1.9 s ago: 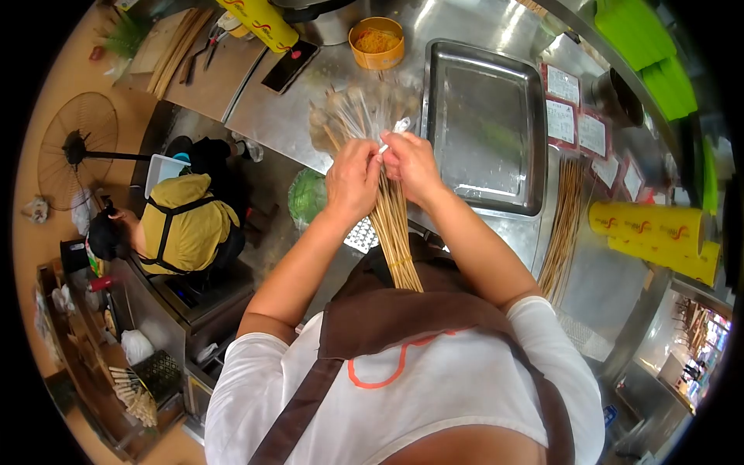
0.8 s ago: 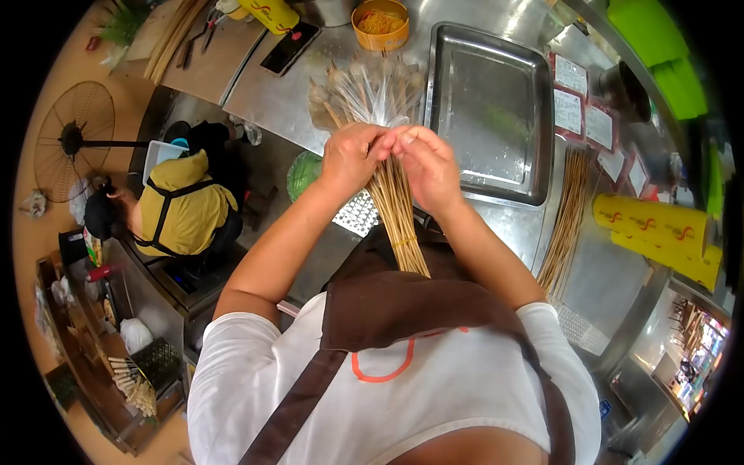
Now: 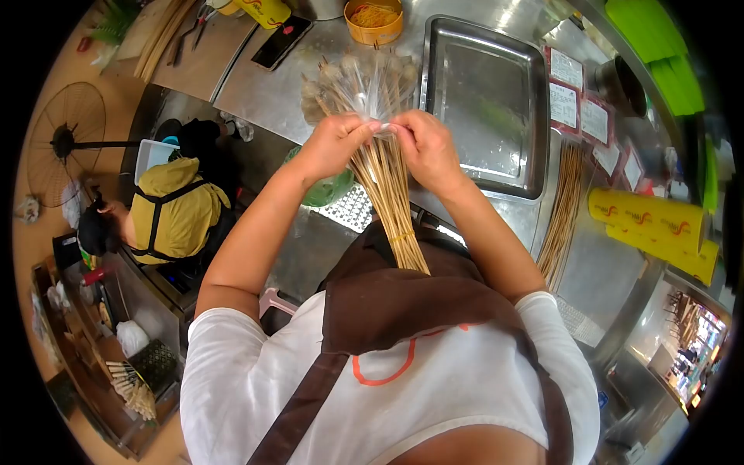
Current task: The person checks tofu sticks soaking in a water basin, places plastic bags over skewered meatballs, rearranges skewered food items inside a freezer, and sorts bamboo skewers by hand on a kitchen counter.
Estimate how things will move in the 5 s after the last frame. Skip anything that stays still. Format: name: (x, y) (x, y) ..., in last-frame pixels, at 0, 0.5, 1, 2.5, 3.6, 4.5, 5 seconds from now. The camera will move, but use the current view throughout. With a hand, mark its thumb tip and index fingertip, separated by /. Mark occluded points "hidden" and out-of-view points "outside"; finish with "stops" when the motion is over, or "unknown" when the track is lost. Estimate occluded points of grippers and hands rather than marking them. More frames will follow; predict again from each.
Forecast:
bundle of meatball skewers in a knotted clear bag: (373, 145) (374, 146) (376, 146) (369, 139) (537, 290) (614, 364) (614, 350)
left hand: (374, 133)/(374, 139) (367, 144)/(365, 141) (365, 126)/(361, 126) (370, 181)/(403, 188) (468, 361)/(474, 347) (604, 369)/(599, 366) (608, 355)/(606, 354)
right hand: (394, 129)/(398, 124) (394, 141)/(391, 132) (383, 123)/(370, 116) (418, 158)/(427, 138) (521, 350)/(523, 345) (545, 390)/(543, 389) (545, 386)/(543, 386)

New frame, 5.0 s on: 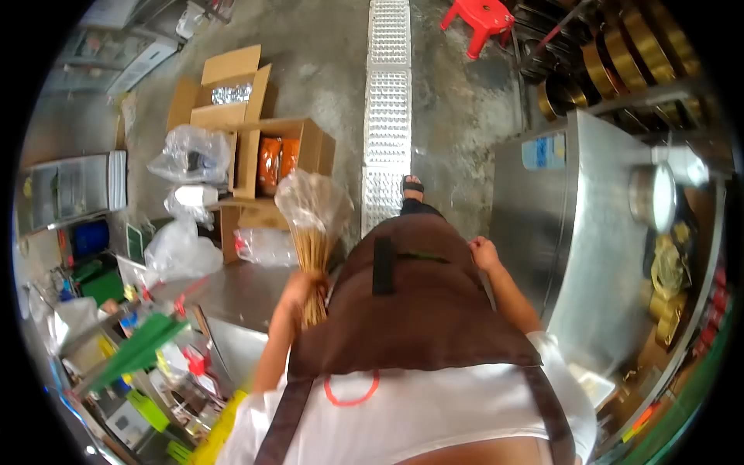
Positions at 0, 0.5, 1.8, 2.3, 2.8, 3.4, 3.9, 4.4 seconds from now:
bundle of meatball skewers in a knotted clear bag: (313, 229) (360, 203) (283, 80) (261, 75) (220, 26) (200, 52) (150, 74) (126, 129)
clear plastic strip: (428, 157) (428, 157) hidden outside outside hidden hidden (109, 131)
left hand: (322, 276)/(326, 279) (364, 236)/(361, 238) (305, 101)/(311, 104) (269, 71)/(271, 72) (229, 19)/(231, 18) (208, 41)/(209, 40) (154, 61)/(154, 60) (126, 121)/(126, 118)
right hand: (471, 242)/(473, 242) (428, 149)/(431, 154) (476, 54)/(477, 55) outside outside outside (127, 61)/(127, 61) (100, 120)/(101, 119)

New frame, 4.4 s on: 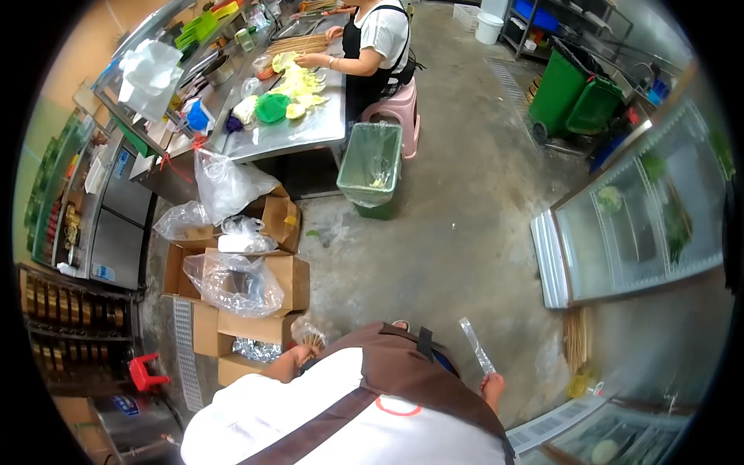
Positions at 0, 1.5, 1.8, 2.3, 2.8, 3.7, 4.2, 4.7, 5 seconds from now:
bundle of meatball skewers in a knotted clear bag: (310, 335) (473, 79) (485, 61) (472, 31) (463, 11) (444, 2) outside outside outside
clear plastic strip: (475, 345) (590, 73) (586, 57) hidden hidden hidden hidden hidden hidden
left hand: (321, 350)/(318, 354) (480, 83)/(480, 85) (485, 60)/(486, 61) (473, 43)/(473, 43) (467, 14)/(467, 14) (447, 0)/(446, 2) outside outside outside
right hand: (491, 373)/(491, 373) (592, 70)/(591, 70) (594, 59)/(592, 62) (538, 29)/(537, 31) (529, 56)/(531, 57) (486, 8)/(487, 10) (477, 1)/(478, 2) outside outside

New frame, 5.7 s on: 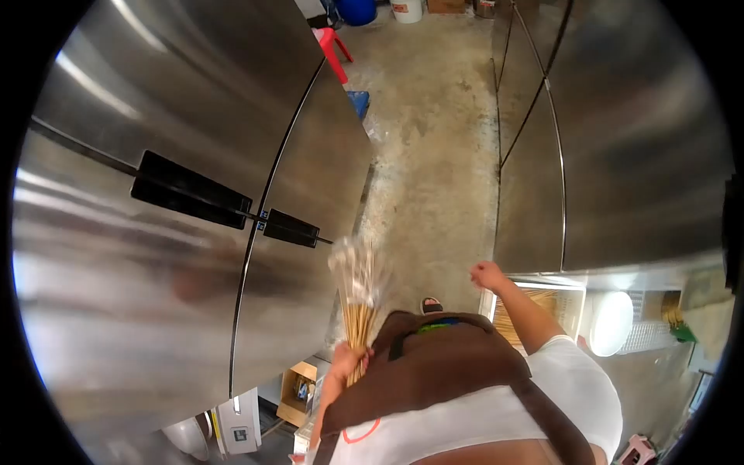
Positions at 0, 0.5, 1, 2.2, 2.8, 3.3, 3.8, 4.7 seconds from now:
bundle of meatball skewers in a knotted clear bag: (358, 296) (372, 113) (393, 52) (349, 16) (413, 33) outside outside outside
stainless steel freezer door: (529, 29) (529, 29) (529, 29) outside outside stops
left hand: (365, 349)/(370, 351) (373, 184)/(376, 180) (397, 102)/(402, 98) (357, 28)/(357, 30) (393, 40)/(392, 46) outside outside outside
right hand: (468, 276)/(470, 278) (379, 127)/(366, 134) (396, 75)/(391, 76) outside (469, 7)/(472, 9) outside outside outside

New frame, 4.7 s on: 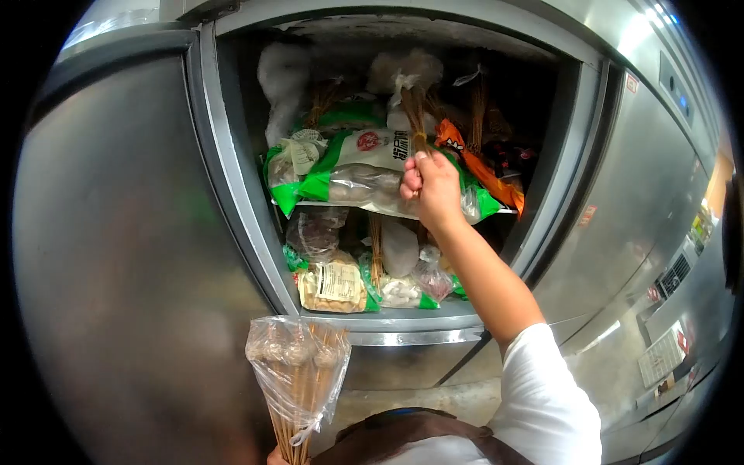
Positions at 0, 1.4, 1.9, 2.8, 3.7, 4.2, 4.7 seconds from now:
bundle of meatball skewers in a knotted clear bag: (296, 389) (312, 388) (315, 391) (318, 390) (321, 392) (314, 385) (329, 395)
thin bundle of skewers with a tied bag: (412, 105) (427, 93) (427, 93) (427, 93) (427, 93) (427, 93) (433, 83)
thick bundle of skewers with a frosty bag: (325, 95) (325, 95) (319, 94) (332, 85) (369, 91) (341, 93) (348, 97)
left hand: (304, 452)/(299, 442) (304, 456)/(297, 445) (300, 453)/(294, 444) (312, 452)/(305, 444) (318, 455)/(310, 447) (322, 453)/(312, 443) (319, 462)/(313, 454)
right hand: (419, 153)/(414, 159) (313, 121)/(325, 104) (309, 99)/(312, 102) (343, 100)/(347, 104) (390, 114)/(399, 108) (379, 120)/(382, 117) (391, 103)/(395, 92)

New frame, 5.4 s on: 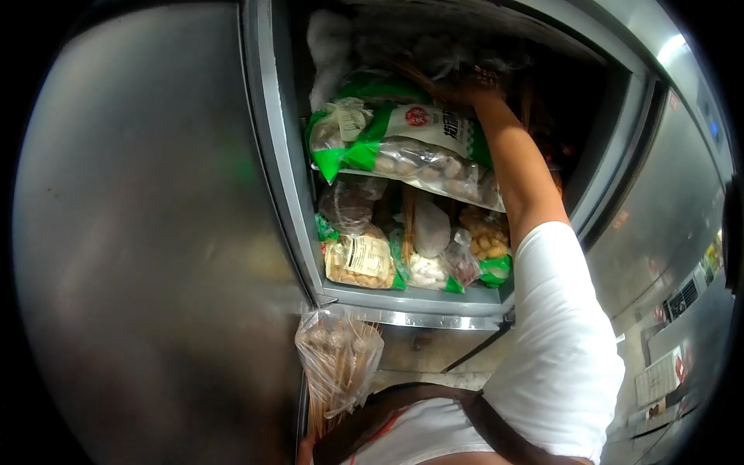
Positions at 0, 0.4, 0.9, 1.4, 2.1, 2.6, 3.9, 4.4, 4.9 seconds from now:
bundle of meatball skewers in a knotted clear bag: (335, 370) (340, 375) (339, 370) (341, 371) (339, 374) (341, 376) (337, 370) (342, 359) (352, 291)
thin bundle of skewers with a tied bag: (493, 70) (479, 74) (481, 82) stops
thick bundle of skewers with a frosty bag: (409, 70) (409, 70) (398, 62) (400, 63) (412, 64) (421, 61) (437, 67) (490, 68) (537, 74)
left hand: (315, 427)/(310, 417) (318, 430)/(314, 420) (315, 429)/(311, 419) (319, 428)/(316, 419) (323, 429)/(321, 421) (326, 432)/(325, 424) (328, 434)/(325, 430) (347, 430)/(339, 419) (381, 398)/(373, 380)
right hand: (452, 73)/(460, 62) (458, 90)/(469, 82) (411, 87)/(419, 80) (419, 87)/(426, 87) (430, 81)/(438, 83) (427, 63)/(436, 64) (439, 89)/(440, 94) (473, 84)/(466, 85) (470, 98)/(456, 98)

